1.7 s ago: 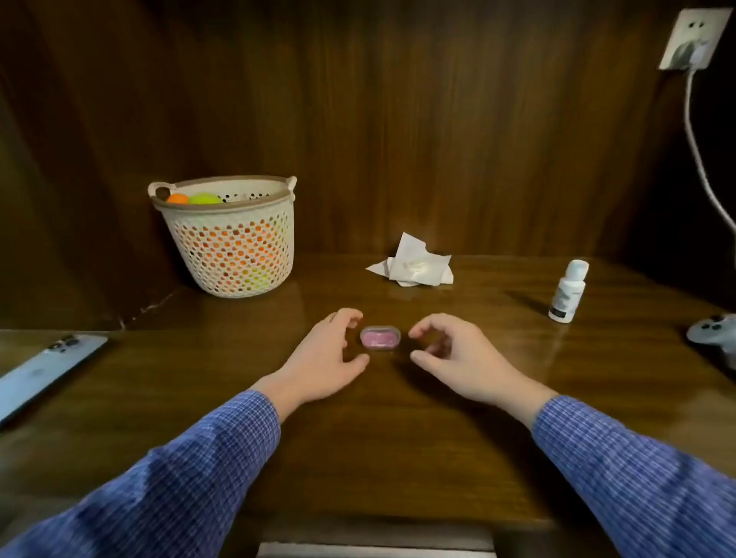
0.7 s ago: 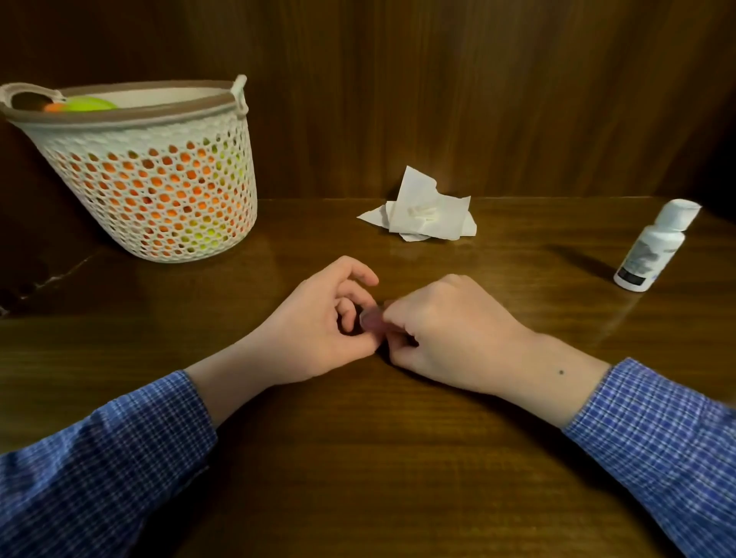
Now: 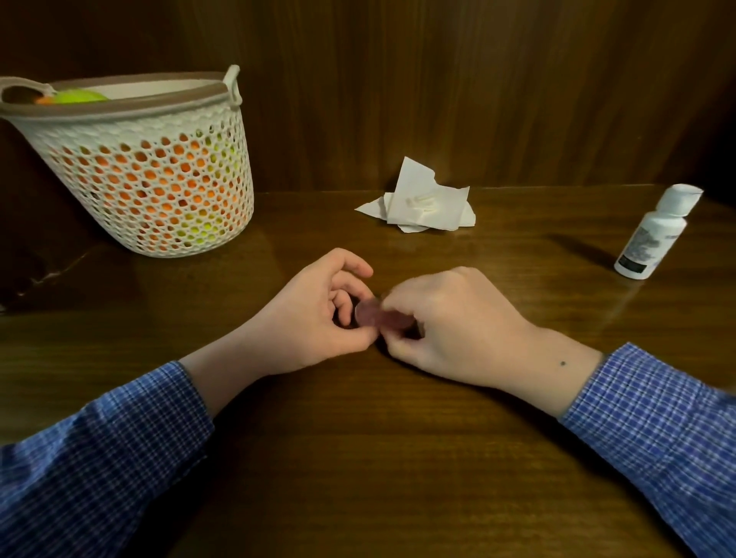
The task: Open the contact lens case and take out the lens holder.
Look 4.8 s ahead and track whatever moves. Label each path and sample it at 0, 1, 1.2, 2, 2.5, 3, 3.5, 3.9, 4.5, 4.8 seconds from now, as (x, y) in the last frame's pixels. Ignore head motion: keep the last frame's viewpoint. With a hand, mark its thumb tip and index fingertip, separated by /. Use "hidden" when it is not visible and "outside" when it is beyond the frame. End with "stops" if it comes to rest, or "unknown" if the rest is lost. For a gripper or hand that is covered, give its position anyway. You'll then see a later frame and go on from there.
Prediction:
clear hinged contact lens case: (379, 315) (399, 311) (398, 309) (393, 308) (392, 307) (395, 313) (393, 309) (391, 306) (386, 305) (380, 297)
clear two-well lens holder: (381, 316) (397, 319) (397, 319) (394, 318) (394, 317) (411, 291) (423, 345) stops
pink round screw cap: hidden (410, 319) (410, 319) (403, 317) (404, 317) (421, 294) (437, 346) stops
pink round screw cap: hidden (384, 317) (384, 317) (381, 316) (380, 314) (398, 285) (409, 343) stops
left hand: (379, 335)/(376, 274) (393, 332)/(370, 272) (393, 333)/(367, 266) (397, 332)/(358, 254) (395, 330)/(358, 253) (391, 332)/(363, 253) (388, 331)/(377, 259) (382, 321)/(383, 277) (375, 307)/(386, 302) (367, 298)/(377, 293)
right hand: (376, 327)/(386, 330) (401, 265)/(394, 268) (413, 265)/(410, 248) (398, 312)/(400, 308) (402, 314)/(401, 309) (414, 294)/(414, 288) (431, 337)/(425, 336) (420, 287)/(401, 282) (407, 304)/(390, 296) (408, 294)/(392, 278)

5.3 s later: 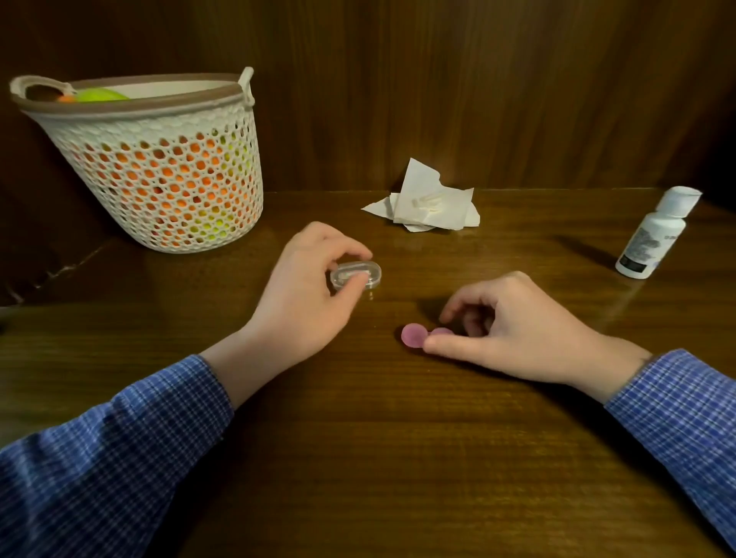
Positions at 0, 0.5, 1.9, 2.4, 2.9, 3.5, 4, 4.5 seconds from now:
clear two-well lens holder: (428, 338) (413, 347) (408, 346) stops
pink round screw cap: (442, 335) (428, 344) (422, 341) stops
pink round screw cap: (414, 335) hidden (403, 347) stops
left hand: (365, 277)/(373, 253) (409, 352)/(421, 338) (405, 353)/(416, 341) stops
right hand: (427, 340)/(434, 328) (410, 362)/(417, 352) (415, 350)/(411, 313) (411, 355)/(406, 307) (412, 355)/(406, 304) (412, 352)/(410, 306) (413, 348)/(409, 308) (417, 348)/(408, 312)

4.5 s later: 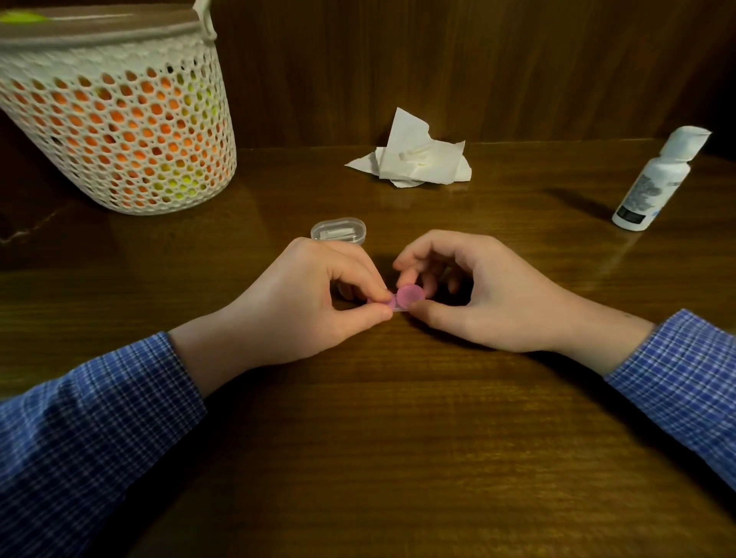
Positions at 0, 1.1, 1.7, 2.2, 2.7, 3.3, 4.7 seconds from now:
pink round screw cap: (409, 297) (411, 296) (419, 267) (439, 261) (440, 261) (440, 261) hidden
pink round screw cap: (389, 301) (389, 302) (388, 302) (386, 302) (382, 298) (383, 304) (407, 297)
left hand: (388, 308)/(398, 297) (390, 309)/(399, 295) (390, 309)/(400, 297) (391, 309)/(399, 298) (393, 311)/(405, 278) (364, 306)/(398, 260) (394, 310)/(394, 230)
right hand: (404, 306)/(394, 268) (402, 311)/(393, 268) (424, 281)/(409, 245) (431, 266)/(428, 235) (433, 265)/(434, 219) (414, 305)/(417, 249) (390, 309)/(394, 277)

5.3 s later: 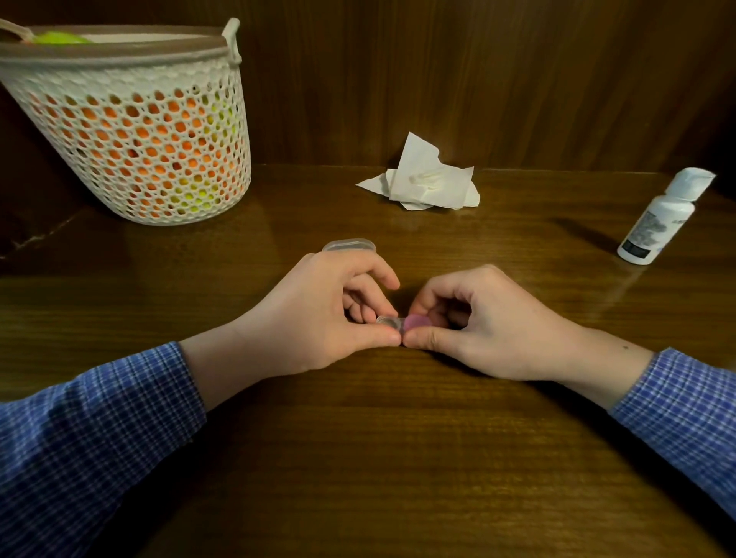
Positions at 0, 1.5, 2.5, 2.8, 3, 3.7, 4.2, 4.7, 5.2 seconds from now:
right hand: (400, 337)/(404, 329) (403, 338)/(397, 288) (406, 334)/(398, 280) (412, 332)/(399, 284) (404, 337)/(399, 283) (404, 338)/(404, 291) (411, 333)/(400, 300) (416, 331)/(401, 286) (411, 331)/(400, 294)

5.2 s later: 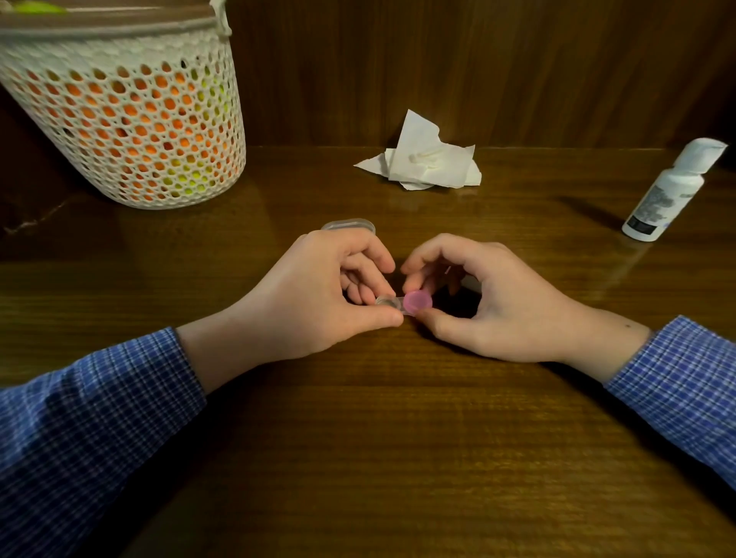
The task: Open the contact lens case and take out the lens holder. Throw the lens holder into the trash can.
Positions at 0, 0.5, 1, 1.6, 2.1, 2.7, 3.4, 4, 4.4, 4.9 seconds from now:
clear two-well lens holder: (401, 304) (402, 304) (403, 305) (403, 304) (404, 304) (404, 304) (404, 305) (407, 304) (359, 307) outside
pink round screw cap: (416, 301) (417, 301) (418, 301) (433, 255) (487, 256) (474, 271) (462, 269) (446, 294) (426, 324) (370, 407)
left hand: (403, 316)/(399, 268) (404, 316)/(399, 268) (404, 316)/(401, 267) (402, 317)/(399, 267) (403, 317)/(401, 266) (404, 316)/(401, 266) (405, 316)/(403, 265) (407, 313)/(403, 255) (359, 328)/(349, 234) unknown
right hand: (412, 310)/(401, 273) (410, 306)/(402, 270) (410, 308)/(403, 275) (448, 260)/(421, 239) (477, 266)/(484, 250) (466, 277)/(473, 244) (453, 271)/(462, 239) (416, 319)/(412, 264) (370, 322)/(373, 247) outside

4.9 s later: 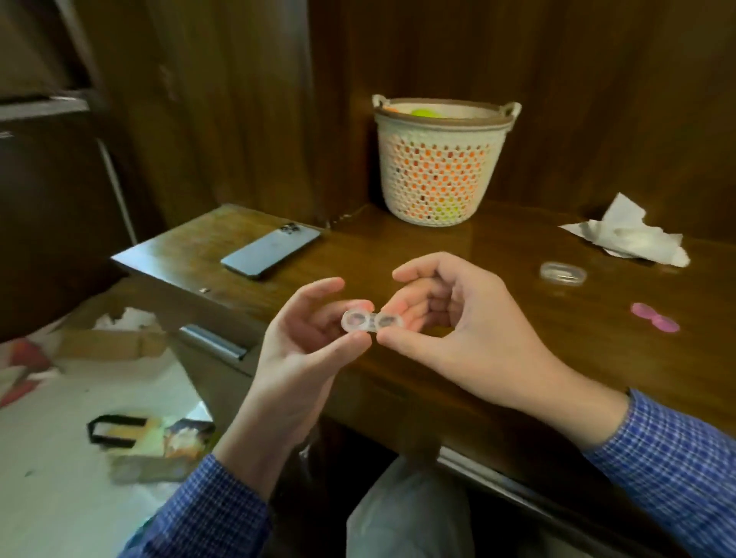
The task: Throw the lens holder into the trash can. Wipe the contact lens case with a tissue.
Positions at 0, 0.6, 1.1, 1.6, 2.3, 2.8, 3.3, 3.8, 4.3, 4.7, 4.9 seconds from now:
clear two-well lens holder: (373, 321) (78, 410) (9, 493) hidden hidden (54, 416) (300, 285) (585, 314) (637, 339) (631, 341) (629, 340)
left hand: (371, 336)/(352, 282) (76, 415)/(77, 386) (8, 508)/(1, 474) (107, 514)/(125, 499) (83, 492)/(91, 472) (56, 423)/(79, 402) (299, 289)/(297, 266) (573, 325)/(572, 287) (627, 343)/(644, 305) (622, 346)/(636, 309) (619, 346)/(636, 306)
right hand: (377, 331)/(391, 277) (62, 434)/(104, 362) (18, 457)/(44, 413) (97, 434)/(108, 405) (111, 423)/(118, 395) (136, 392)/(141, 363) (293, 307)/(315, 253) (589, 328)/(607, 284) (639, 355)/(650, 312) (635, 353)/(644, 314) (634, 350)/(641, 310)

